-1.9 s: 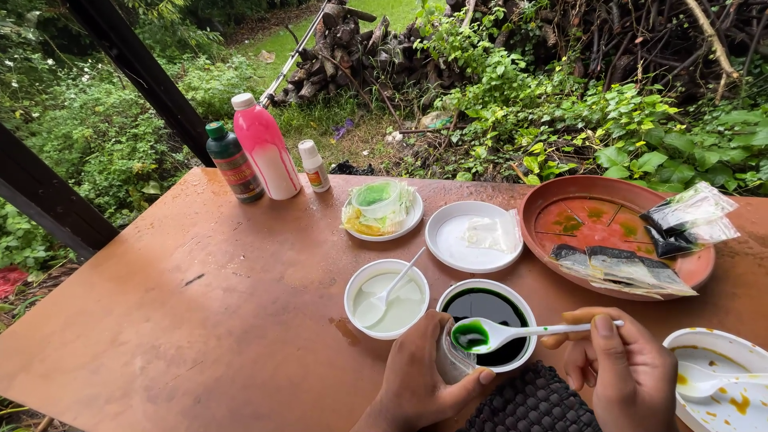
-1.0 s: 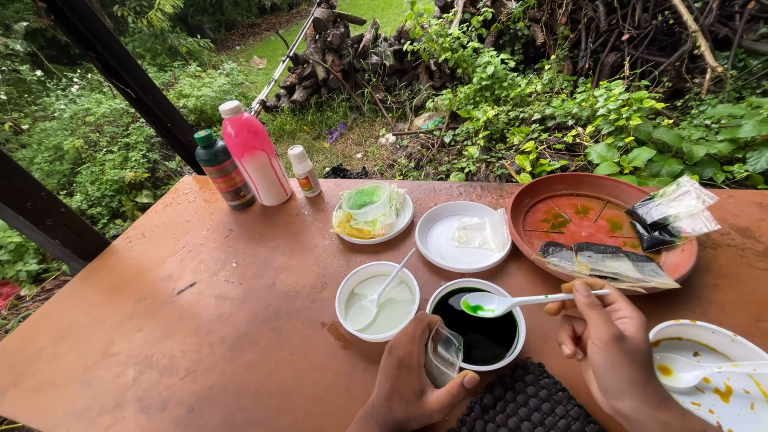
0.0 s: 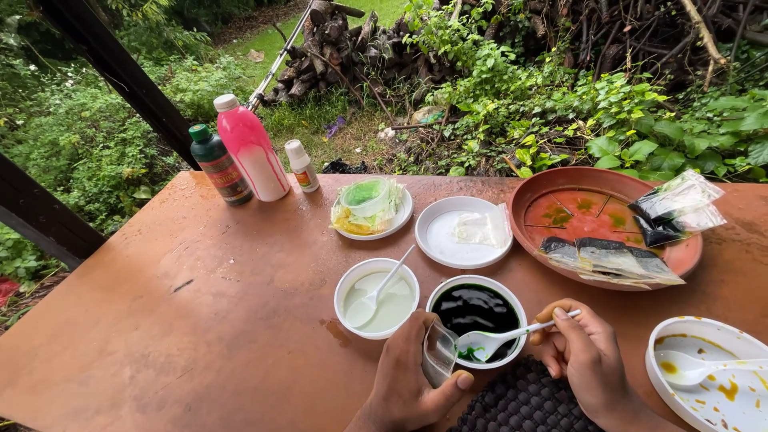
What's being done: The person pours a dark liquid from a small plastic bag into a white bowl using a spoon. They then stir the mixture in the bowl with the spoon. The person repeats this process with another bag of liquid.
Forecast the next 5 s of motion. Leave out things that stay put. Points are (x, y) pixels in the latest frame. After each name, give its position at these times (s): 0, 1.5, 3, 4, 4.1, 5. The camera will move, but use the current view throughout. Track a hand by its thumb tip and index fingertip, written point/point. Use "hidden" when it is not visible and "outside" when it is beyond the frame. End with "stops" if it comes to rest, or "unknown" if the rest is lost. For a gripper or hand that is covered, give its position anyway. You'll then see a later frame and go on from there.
white plastic spoon with green stain: (508, 335) (502, 340) (508, 335) (521, 314) (521, 311) (507, 334)
left hand: (469, 371)/(440, 338) (483, 375)/(443, 331) (477, 371)/(445, 336) (476, 367)/(443, 332) (477, 367)/(441, 332) (487, 381)/(449, 337)
right hand: (559, 312)/(541, 322) (566, 329)/(540, 333) (562, 306)/(540, 319) (584, 288)/(565, 301) (588, 285)/(568, 298) (580, 322)/(553, 325)

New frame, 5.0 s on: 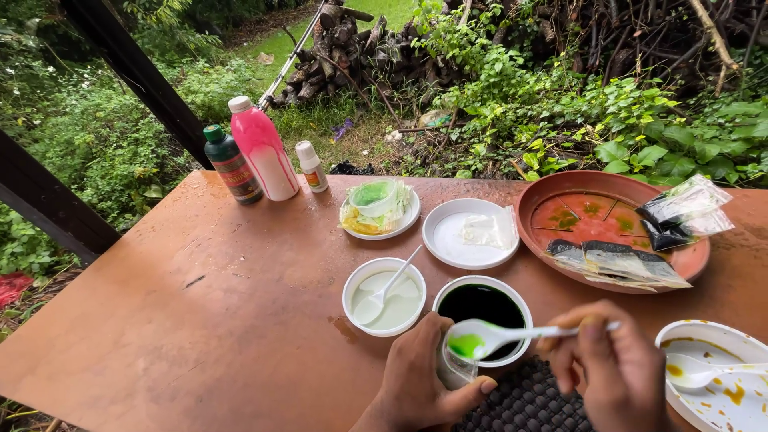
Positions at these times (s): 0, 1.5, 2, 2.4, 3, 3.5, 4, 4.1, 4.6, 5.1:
white plastic spoon with green stain: (514, 334) (516, 337) (529, 318) (520, 331) (529, 306) (512, 329) (513, 338) (512, 338) (515, 337) (517, 326)
small clear plastic cup: (456, 361) (446, 352) (453, 352) (455, 356) (447, 353) (440, 347) (443, 349) (442, 348) (443, 349) (450, 353)
left hand: (494, 379)/(456, 335) (478, 368)/(451, 333) (488, 374)/(449, 332) (494, 377)/(452, 329) (483, 369)/(448, 329) (466, 358)/(445, 328) (470, 361)/(444, 331) (470, 361)/(446, 331) (472, 362)/(447, 326) (485, 371)/(457, 329)
right hand: (586, 322)/(559, 326) (575, 308)/(554, 322) (595, 292)/(575, 305) (594, 312)/(565, 322) (594, 286)/(578, 297) (568, 306)/(550, 315) (565, 310)/(548, 322) (565, 309)/(546, 323) (567, 308)/(548, 323) (574, 298)/(556, 312)

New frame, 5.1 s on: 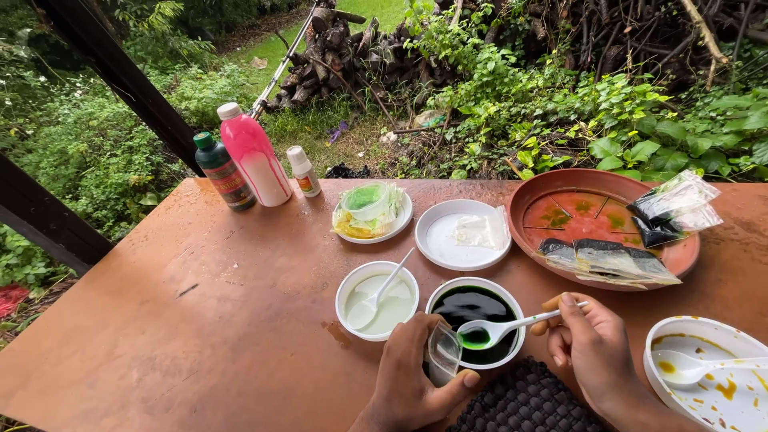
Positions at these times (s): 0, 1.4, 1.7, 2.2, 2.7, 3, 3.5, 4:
white plastic spoon with green stain: (510, 325) (523, 317) (521, 327) (511, 316) (507, 331) (508, 335) (513, 319) (516, 317)
right hand: (566, 296)/(548, 310) (586, 279)/(563, 296) (583, 281)/(561, 302) (568, 291)/(548, 301) (557, 303)/(536, 317) (556, 305)/(536, 320) (572, 291)/(552, 304) (587, 288)/(562, 301)

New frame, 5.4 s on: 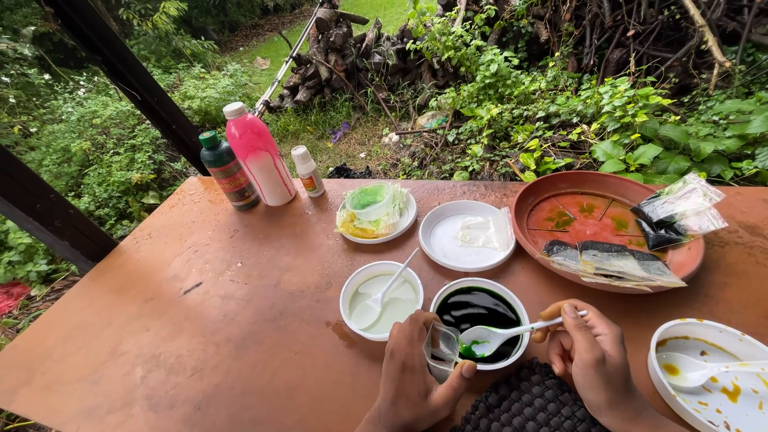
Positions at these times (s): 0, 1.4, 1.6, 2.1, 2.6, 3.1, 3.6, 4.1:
white plastic spoon with green stain: (511, 332) (513, 340) (513, 339) (519, 319) (510, 331) (521, 302) (509, 326) (512, 336)
left hand: (470, 360)/(442, 331) (470, 362)/(440, 327) (470, 362)/(441, 327) (474, 361)/(443, 324) (491, 373)/(444, 331) (483, 367)/(443, 332) (473, 359)/(442, 326) (473, 361)/(441, 327)
right hand: (568, 307)/(544, 318) (569, 308)/(545, 326) (568, 309)/(545, 326) (579, 292)/(557, 304) (584, 307)/(551, 320) (599, 282)/(569, 293) (568, 302)/(542, 313) (566, 305)/(542, 320)

